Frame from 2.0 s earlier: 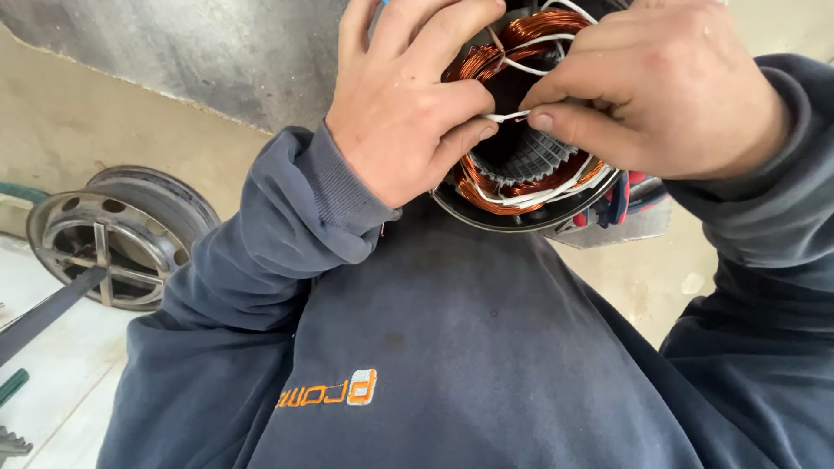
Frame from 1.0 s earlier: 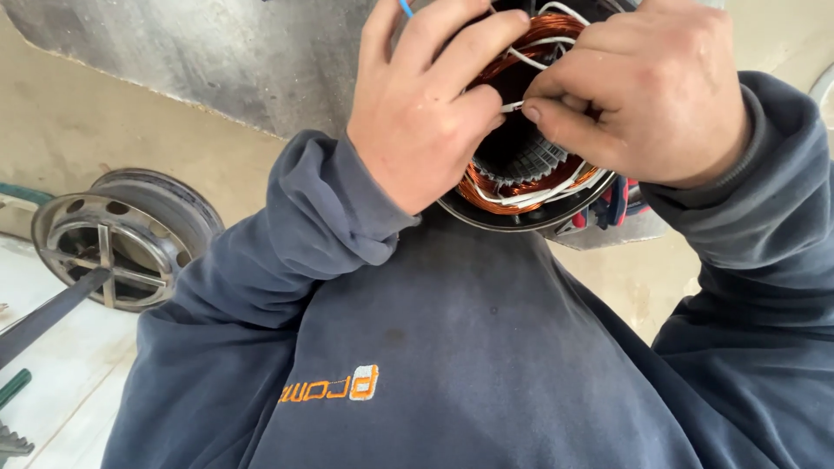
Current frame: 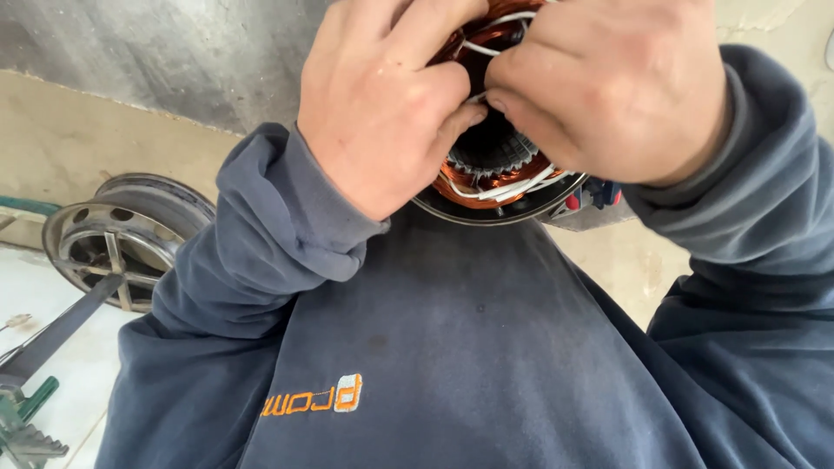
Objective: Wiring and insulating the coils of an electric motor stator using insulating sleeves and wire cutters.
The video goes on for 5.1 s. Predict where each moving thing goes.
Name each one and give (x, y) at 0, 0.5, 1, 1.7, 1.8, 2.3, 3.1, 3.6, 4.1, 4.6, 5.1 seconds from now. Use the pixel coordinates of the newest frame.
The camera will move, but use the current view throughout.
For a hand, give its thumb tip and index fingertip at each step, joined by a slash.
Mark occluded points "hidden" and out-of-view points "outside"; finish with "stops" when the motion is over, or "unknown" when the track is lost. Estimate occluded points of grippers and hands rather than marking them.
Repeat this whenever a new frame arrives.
white insulating sleeve: (476, 99) (463, 99) (455, 100) (445, 103) (453, 100) (471, 96) (483, 94) (472, 95) (474, 92) (476, 99) (478, 107)
left hand: (463, 119)/(443, 99) (425, 117)/(434, 79) (435, 109)/(426, 36) (416, 122)/(431, 79) (438, 128)/(436, 94) (455, 119)/(440, 100) (436, 117)/(469, 77) (444, 112)/(466, 83) (464, 104)/(454, 103) (468, 109)/(454, 109) (452, 120)/(444, 116)
right hand: (510, 98)/(513, 80) (503, 102)/(497, 76) (462, 120)/(441, 81) (485, 109)/(464, 67) (488, 104)/(471, 67) (494, 96)/(508, 68) (515, 103)/(507, 80) (509, 91)/(494, 74) (507, 98)/(498, 81) (504, 101)/(491, 79) (523, 105)/(499, 83)

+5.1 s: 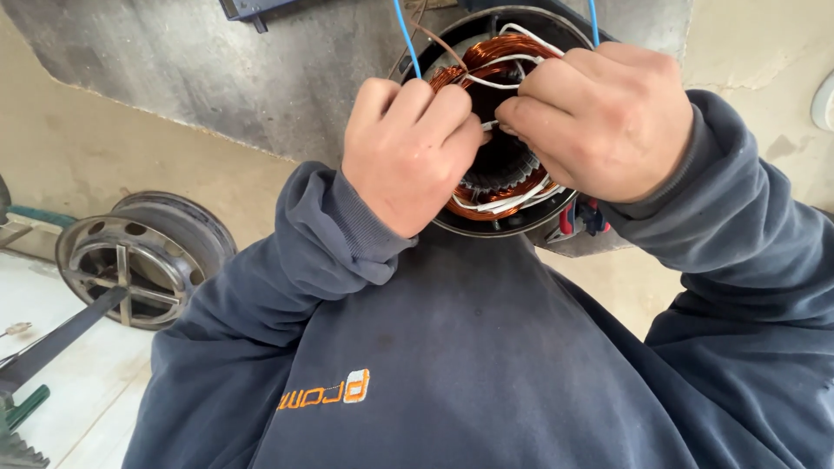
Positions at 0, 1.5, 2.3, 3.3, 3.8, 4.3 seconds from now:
white insulating sleeve: (489, 125) (442, 123) (452, 126) (463, 123) (481, 114) (476, 109)
left hand: (466, 136)/(460, 132) (422, 141)/(443, 68) (445, 140)/(437, 116) (441, 144)/(444, 131) (452, 142)/(447, 125) (463, 131)/(463, 111)
right hand: (526, 125)/(507, 105) (482, 100)/(470, 101) (468, 126)/(462, 101) (517, 115)/(483, 89) (531, 91)/(500, 70) (507, 105)/(496, 83)

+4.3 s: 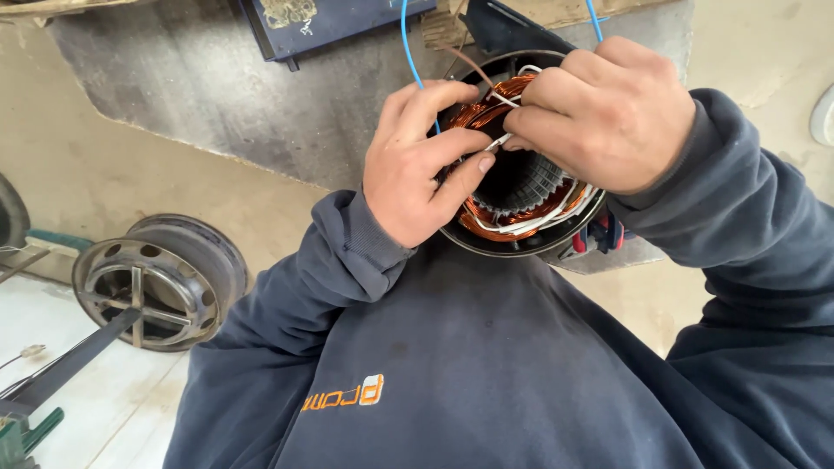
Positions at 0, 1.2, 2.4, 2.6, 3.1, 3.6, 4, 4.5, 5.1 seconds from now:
white insulating sleeve: (498, 142) (487, 153) (510, 113) (508, 110) (504, 105) (497, 100) (491, 95) (496, 114) (484, 122)
brown lead wire with white-sleeved end: (469, 61) (469, 61) (552, 29) (533, 30) (536, 20) (530, 26) (533, 32) (528, 68) (528, 68)
left hand: (485, 162)/(485, 144) (460, 160)/(469, 143) (460, 140)/(492, 113) (453, 137)/(477, 113) (457, 131)/(481, 106) (454, 132)/(482, 106) (456, 132)/(477, 118) (451, 167)/(469, 135) (445, 176)/(468, 113)
right hand: (526, 139)/(517, 120) (504, 162)/(505, 135) (547, 103)/(556, 87) (549, 99)/(542, 87) (567, 107)/(538, 89) (560, 109)/(533, 91) (544, 107)/(528, 93) (669, 241)/(677, 232) (577, 267)/(581, 260)

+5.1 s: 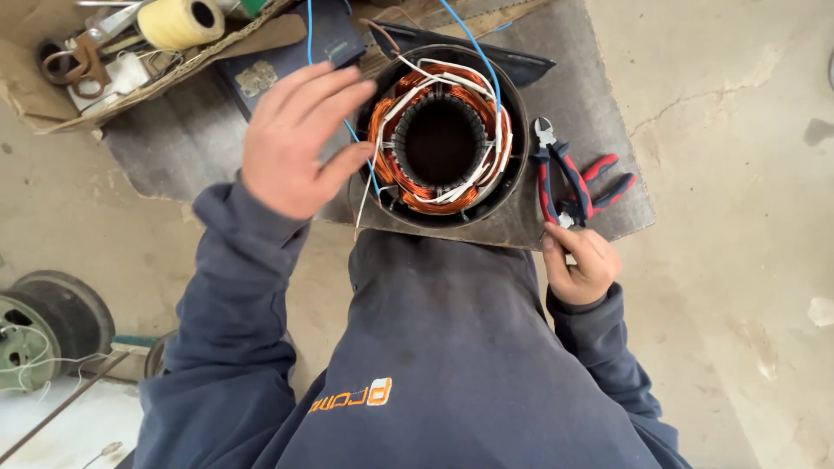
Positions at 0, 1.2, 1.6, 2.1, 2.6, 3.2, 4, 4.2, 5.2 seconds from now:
brown lead wire: (357, 195) (357, 195) (357, 195) (351, 176) (376, 225) (355, 146) (365, 162) (367, 160) (381, 132)
left hand: (371, 152)/(367, 91) (351, 233)/(336, 228) (356, 239)/(320, 239) (357, 217)/(351, 202) (379, 232)/(376, 205) (365, 206)/(360, 184) (379, 213)/(401, 200) (376, 208)/(396, 206) (357, 204)/(379, 197)
right hand: (552, 235)/(551, 225) (524, 234)/(518, 225) (505, 243)/(503, 237) (500, 238)/(501, 233) (502, 235)/(499, 226) (502, 232)/(502, 226) (499, 228)/(504, 233) (485, 236)/(490, 237) (385, 235)/(391, 224)

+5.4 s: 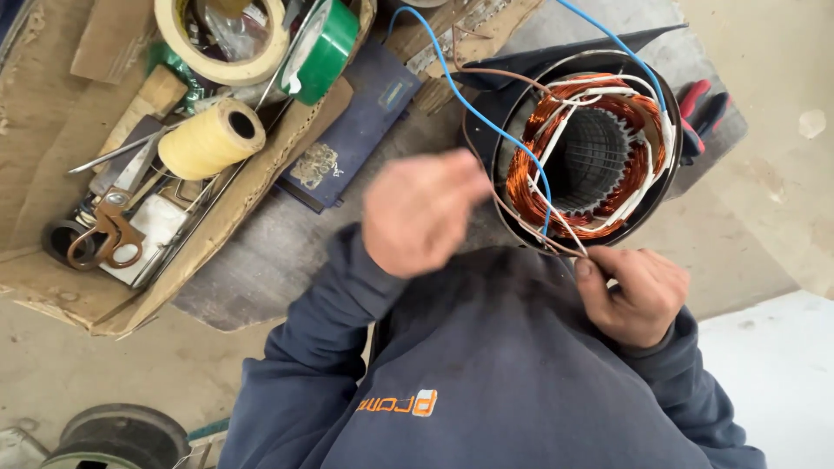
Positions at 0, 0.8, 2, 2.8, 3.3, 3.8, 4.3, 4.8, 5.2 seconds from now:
brown lead wire: (498, 198) (481, 180) (494, 173) (503, 226) (519, 227) (434, 154) (455, 141) (455, 119) (474, 168)
left hand: (465, 200)/(484, 181) (472, 164)/(449, 160) (469, 156)/(480, 140) (500, 209)/(513, 183) (510, 199)/(536, 192) (521, 215)/(546, 208) (525, 213)/(536, 208) (521, 212)/(539, 208) (504, 186)/(503, 166)
right hand: (586, 258)/(590, 256) (596, 249)/(597, 244) (599, 252)/(613, 229) (552, 249)/(528, 217) (549, 262)/(543, 221) (554, 271)/(554, 239) (587, 249)/(568, 230) (568, 241)/(558, 228) (571, 246)/(563, 233)

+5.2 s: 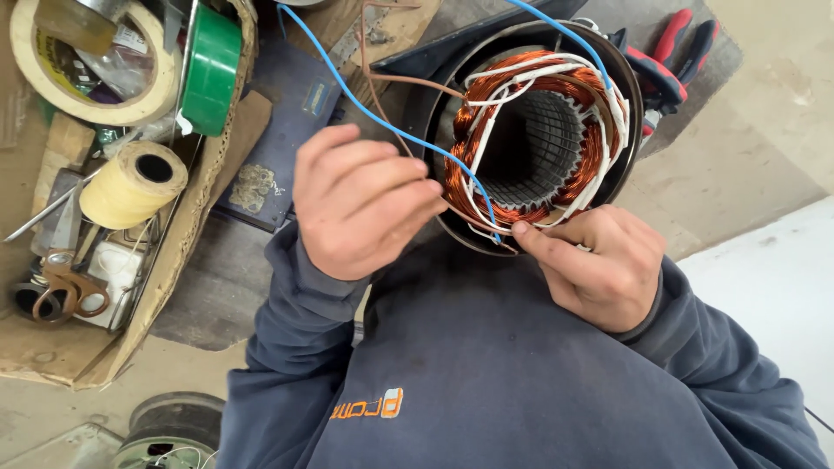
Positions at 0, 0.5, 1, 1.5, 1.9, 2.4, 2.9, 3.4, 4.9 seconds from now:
brown lead wire: (420, 167) (421, 182) (431, 175) (441, 183) (442, 186) (442, 176) (451, 171) (447, 191) (428, 198)
left hand: (442, 198)/(433, 182) (422, 187)/(398, 132) (431, 175)/(394, 185) (432, 178)/(390, 187) (428, 173)/(390, 189) (427, 144)/(406, 135) (424, 133)/(408, 123) (427, 166)/(397, 151) (388, 199)/(371, 142)
right hand: (534, 242)/(519, 234) (537, 242)/(521, 232) (533, 239)/(519, 227) (526, 238)/(519, 233) (529, 245)/(517, 240) (529, 251)/(516, 250) (530, 258)/(515, 259) (538, 263)/(525, 257) (533, 250)/(523, 243)

